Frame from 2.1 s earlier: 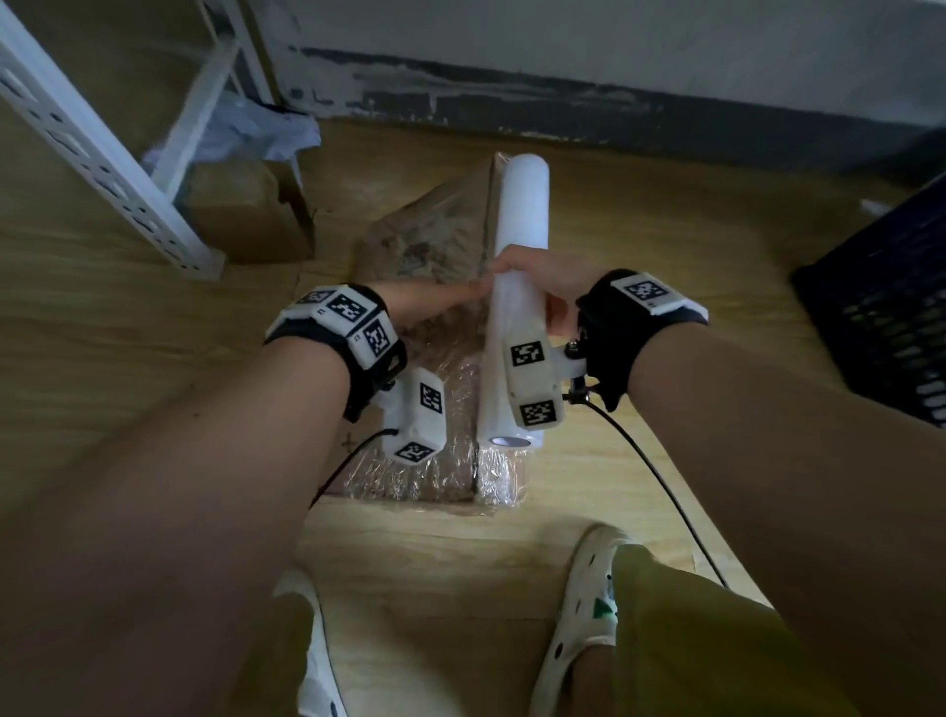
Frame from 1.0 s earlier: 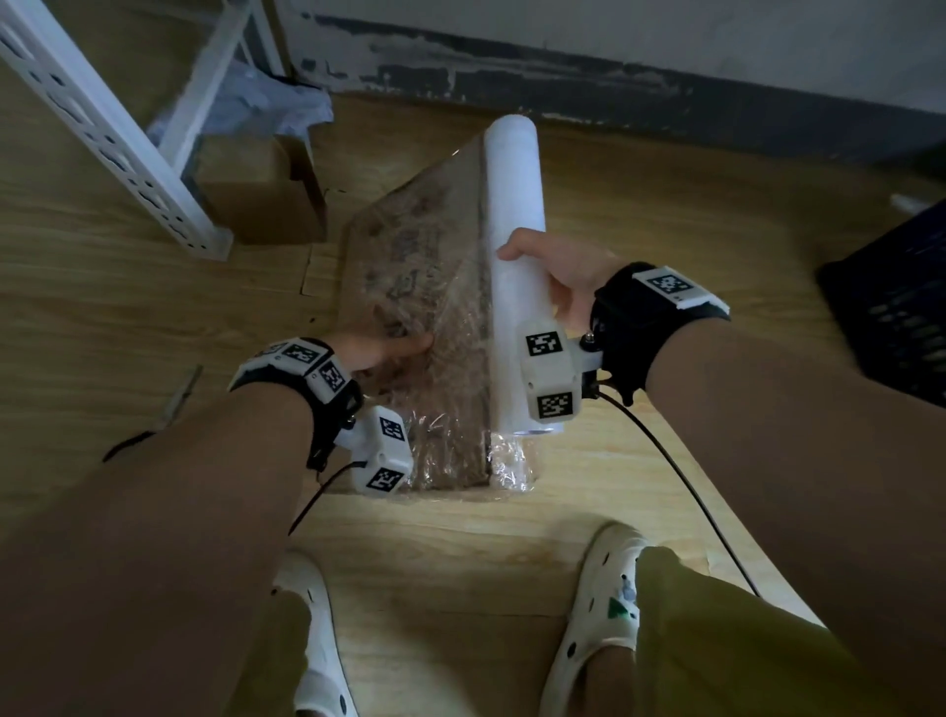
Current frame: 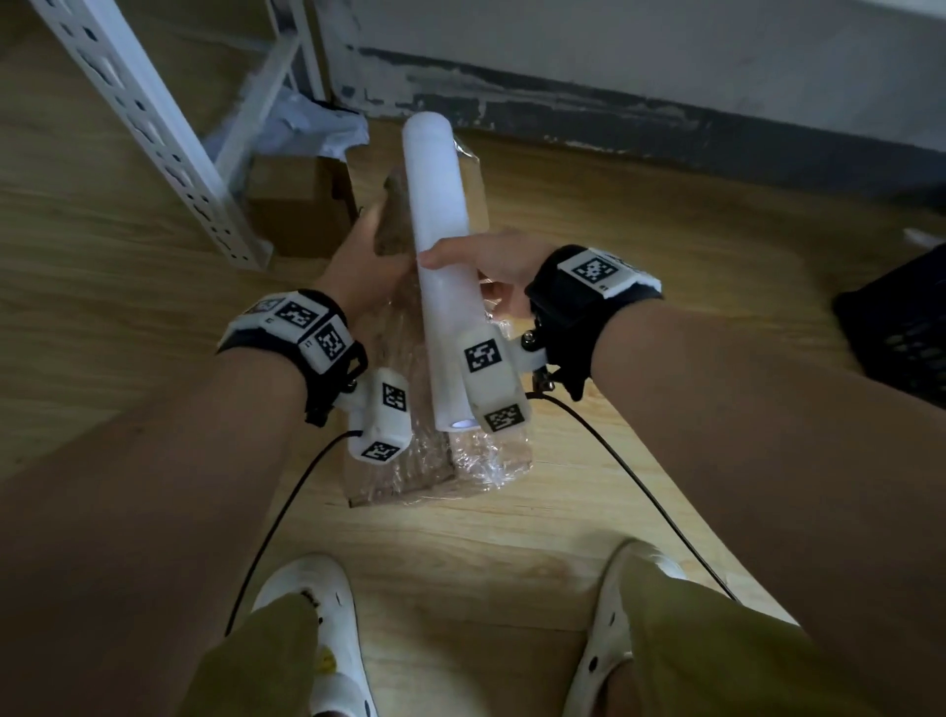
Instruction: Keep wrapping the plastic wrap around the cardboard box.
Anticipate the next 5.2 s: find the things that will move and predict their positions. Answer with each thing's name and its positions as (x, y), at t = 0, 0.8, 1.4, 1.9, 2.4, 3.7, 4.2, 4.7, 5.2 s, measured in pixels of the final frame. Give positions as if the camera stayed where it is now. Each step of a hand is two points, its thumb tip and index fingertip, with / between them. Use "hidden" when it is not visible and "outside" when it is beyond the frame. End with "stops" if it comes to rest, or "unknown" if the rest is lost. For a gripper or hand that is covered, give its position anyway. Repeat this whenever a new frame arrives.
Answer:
flat cardboard box with shipping label: (414, 333) (409, 327) (417, 328) (406, 330) (413, 326) (372, 323) (347, 305) (483, 372) (511, 376)
white roll of plastic wrap: (445, 273) (463, 285) (467, 292) (456, 301) (472, 306) (445, 334) (417, 319) (490, 351) (508, 360)
left hand: (438, 247)/(397, 200) (441, 262)/(434, 269) (440, 264)/(439, 202) (429, 267)/(426, 221) (399, 265)/(403, 222) (421, 330)/(332, 225) (373, 303)/(298, 220) (435, 370)/(402, 294) (447, 399)/(459, 317)
right hand: (406, 264)/(436, 267) (440, 275)/(460, 283) (431, 275)/(456, 279) (440, 278)/(464, 283) (430, 291)/(463, 298) (397, 322)/(456, 329) (365, 317)/(407, 321) (462, 351)/(491, 357) (465, 354)/(499, 360)

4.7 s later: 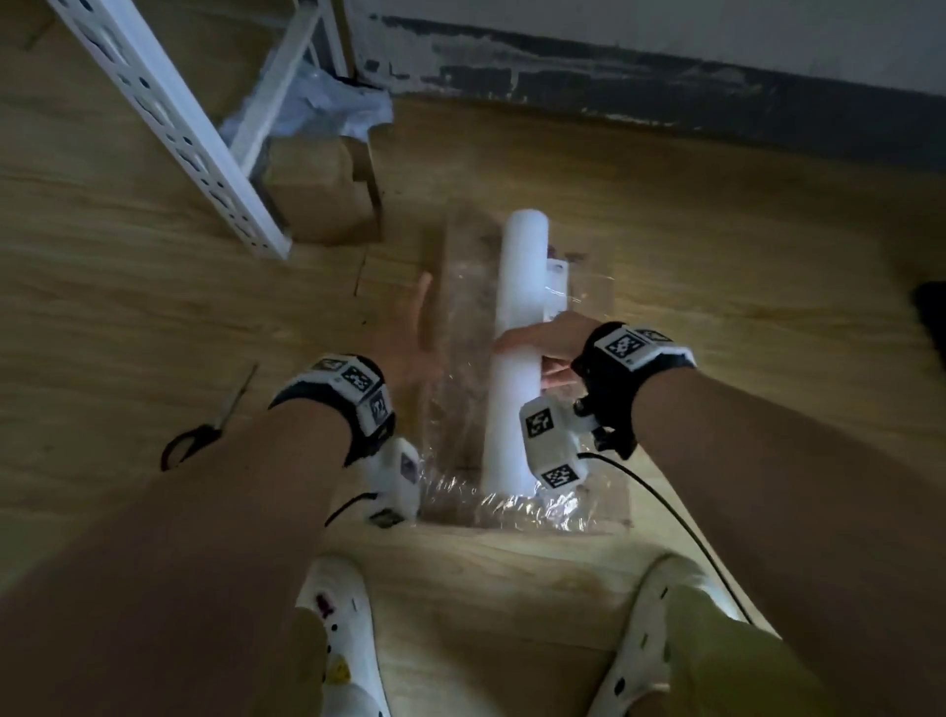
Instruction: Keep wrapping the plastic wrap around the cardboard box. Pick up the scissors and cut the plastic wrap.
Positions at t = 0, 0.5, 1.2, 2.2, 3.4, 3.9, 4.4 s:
flat cardboard box with shipping label: (510, 370) (541, 376) stops
white roll of plastic wrap: (517, 350) (537, 359) (594, 371) (593, 360) (593, 360) (590, 373) (559, 364)
black-handled scissors: (216, 424) (216, 424) (216, 424) (205, 402) (546, 356) (664, 357) (647, 365)
left hand: (457, 369)/(423, 285) (470, 399)/(485, 311) (496, 417)/(487, 314) (250, 432)/(244, 401) (541, 309)/(536, 317) (624, 361)/(569, 336) (605, 352)/(559, 344)
right hand: (487, 349)/(518, 355) (489, 354)/(527, 358) (558, 366)/(626, 347) (317, 383)/(326, 384) (556, 373)/(569, 387) (631, 352)/(624, 395) (627, 380)/(621, 398)

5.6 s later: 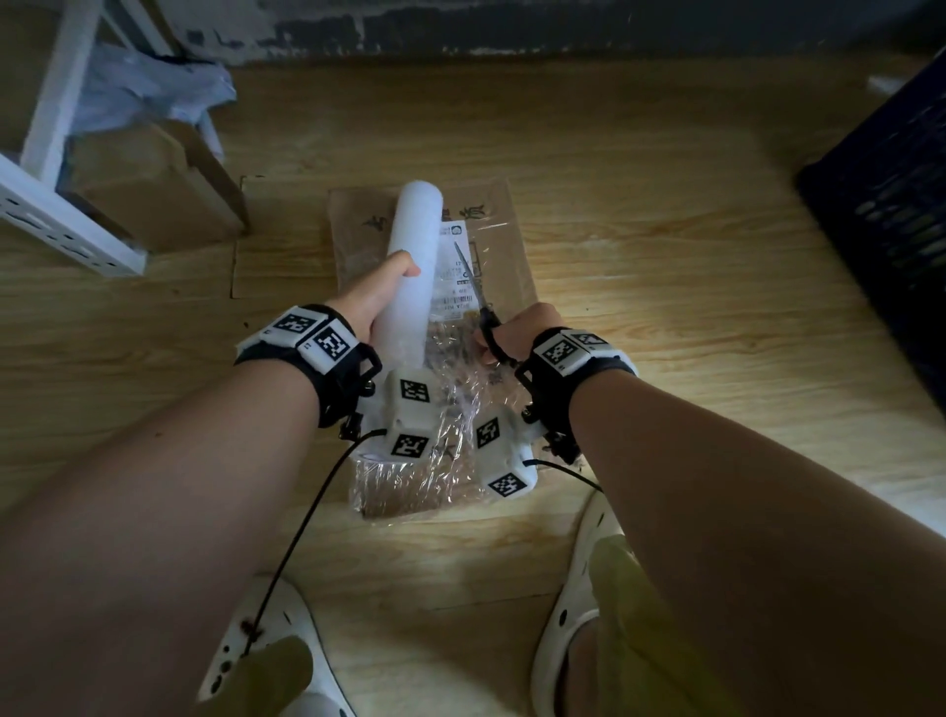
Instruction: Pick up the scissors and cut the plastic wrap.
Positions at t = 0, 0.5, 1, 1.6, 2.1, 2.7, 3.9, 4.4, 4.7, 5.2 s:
flat cardboard box with shipping label: (440, 343) (440, 343) (440, 343) (472, 341) (469, 338) (480, 342) (431, 359) (408, 358) (403, 339) (377, 271)
white roll of plastic wrap: (405, 310) (402, 315) (479, 316) (515, 306) (496, 311) (548, 303) (512, 263) stops
black-handled scissors: (485, 310) (488, 315) (495, 297) (530, 290) (497, 265) (548, 263) (621, 273) (577, 327) (587, 365) (552, 376)
left hand: (424, 269)/(414, 299) (423, 267)/(422, 293) (431, 288)/(448, 295) (461, 353)/(454, 285) (470, 333)/(446, 265) (479, 360)/(456, 263) (418, 389)/(409, 268) (385, 378)/(389, 266) (552, 380)/(531, 302) (487, 372)/(490, 292)
right hand: (475, 322)/(492, 349) (481, 311)/(501, 351) (474, 328)/(519, 321) (507, 318)/(558, 308) (485, 289)/(520, 270) (540, 288)/(564, 288) (594, 303)/(620, 300) (560, 327)/(556, 340) (566, 380)/(569, 386) (524, 388)/(540, 388)

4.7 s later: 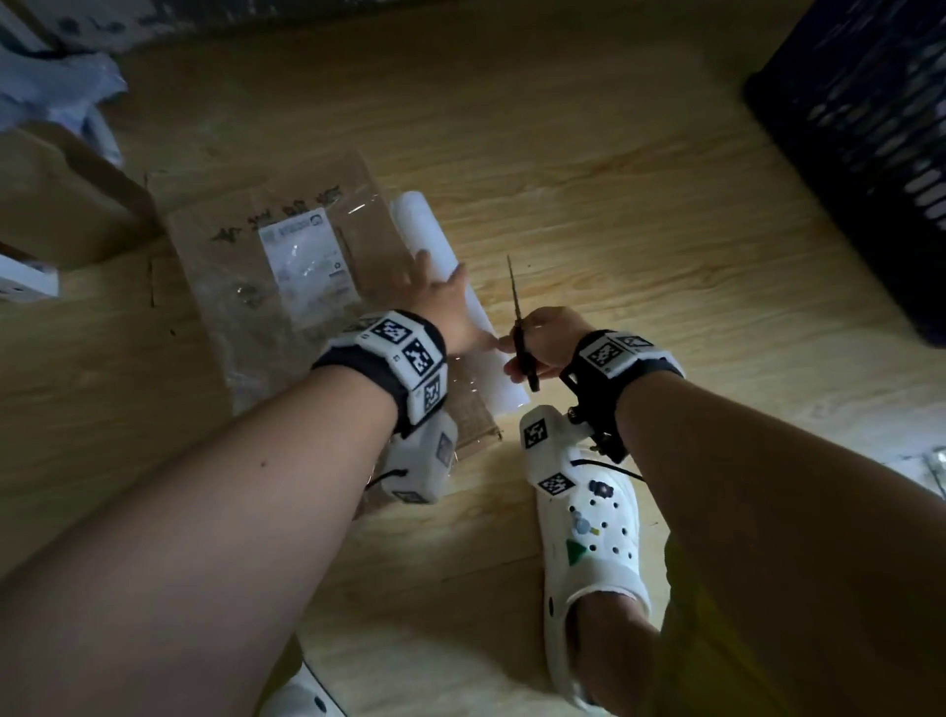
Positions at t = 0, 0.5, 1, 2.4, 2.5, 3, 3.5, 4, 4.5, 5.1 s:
flat cardboard box with shipping label: (328, 325) (288, 256) (281, 268) (297, 232) (296, 230) (291, 226) (295, 223) (292, 226) (294, 230) (291, 234)
black-handled scissors: (520, 325) (485, 342) (437, 351) (455, 329) (454, 326) (456, 322) (451, 325) (449, 324) (443, 324) (455, 340)
left hand: (485, 346)/(456, 266) (417, 347)/(411, 261) (338, 436)/(383, 305) (432, 311)/(401, 240) (417, 284)/(403, 239) (429, 277)/(391, 225) (426, 290)/(391, 231) (424, 297)/(389, 232) (427, 305)/(389, 237) (414, 310)/(389, 249)
right hand: (501, 344)/(506, 349) (458, 359)/(475, 356) (415, 369)/(427, 367) (428, 314)/(437, 350) (430, 312)/(439, 348) (441, 303)/(441, 349) (435, 304)/(436, 350) (433, 304)/(436, 345) (424, 311)/(433, 347) (435, 312)/(444, 365)

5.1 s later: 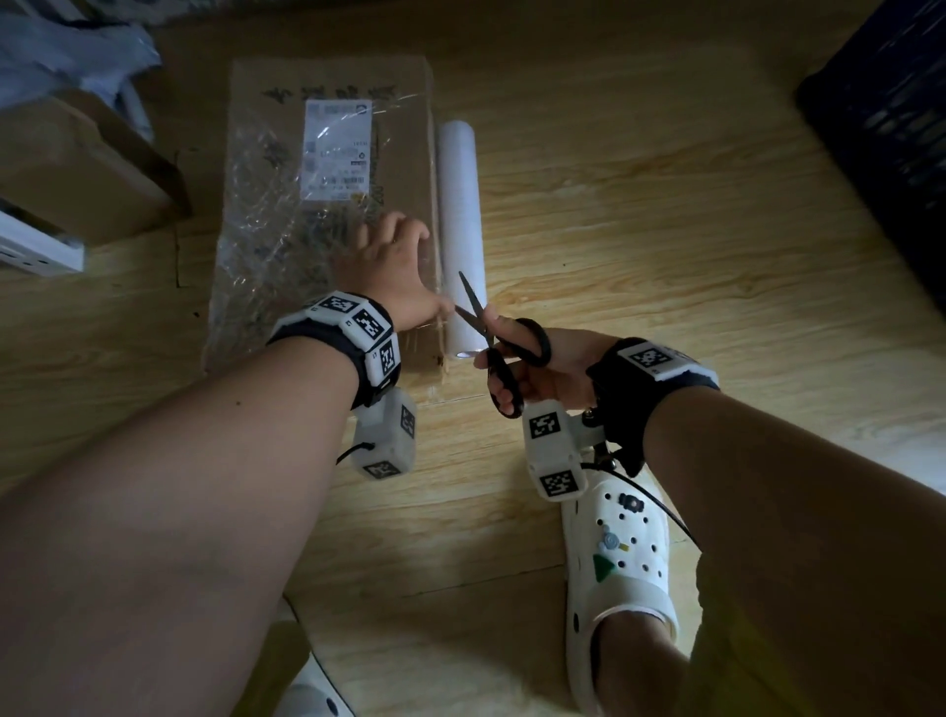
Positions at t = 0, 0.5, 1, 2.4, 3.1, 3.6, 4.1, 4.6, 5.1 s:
black-handled scissors: (494, 339) (477, 309) (466, 292) (454, 267) (451, 250) (455, 272) (462, 278) (456, 260) (478, 285)
left hand: (449, 304)/(425, 240) (450, 302)/(426, 239) (447, 299)/(425, 245) (432, 273)/(419, 169) (428, 295)/(414, 190) (421, 298)/(412, 192) (417, 298)/(413, 195) (422, 297)/(412, 193) (412, 299)/(411, 196)
right hand: (476, 308)/(480, 364) (458, 277)/(460, 329) (445, 274)/(447, 318) (435, 240)/(438, 288) (430, 224)/(438, 271) (435, 235)/(442, 285) (444, 241)/(450, 292) (439, 232)/(444, 271) (434, 251)/(460, 313)

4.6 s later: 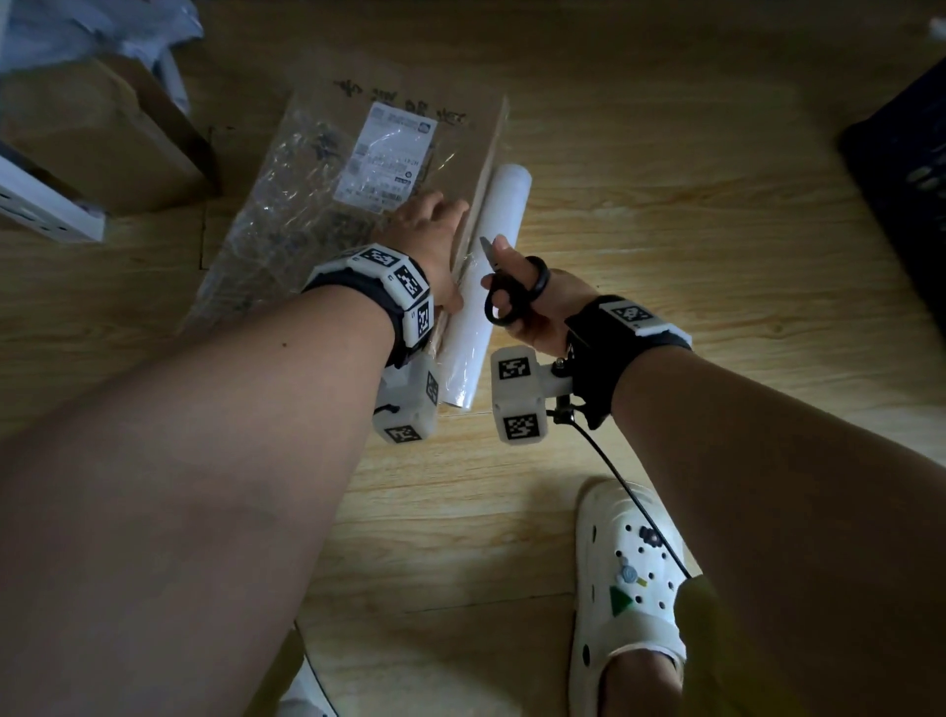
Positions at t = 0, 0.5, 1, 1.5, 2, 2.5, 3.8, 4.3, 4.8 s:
flat cardboard box with shipping label: (359, 219) (363, 223) (359, 221) (362, 218) (361, 216) (363, 211) (375, 211) stops
black-handled scissors: (503, 275) (528, 305) (500, 298) (515, 299) (505, 292) (515, 294) (506, 250) (506, 226) (509, 206)
left hand: (458, 307)/(458, 200) (448, 309)/(457, 203) (451, 304)/(459, 209) (455, 288)/(460, 214) (464, 267)/(459, 210) (472, 253)/(455, 203) (460, 239)/(453, 196) (457, 243)/(453, 203) (463, 254)/(454, 195)
right hand: (489, 245)/(490, 285) (491, 267)/(503, 330) (482, 262)/(483, 322) (499, 263)/(501, 316) (482, 261)/(485, 316) (498, 260)/(495, 306) (498, 212)/(483, 269) (492, 188)/(486, 241) (492, 168)/(483, 225)

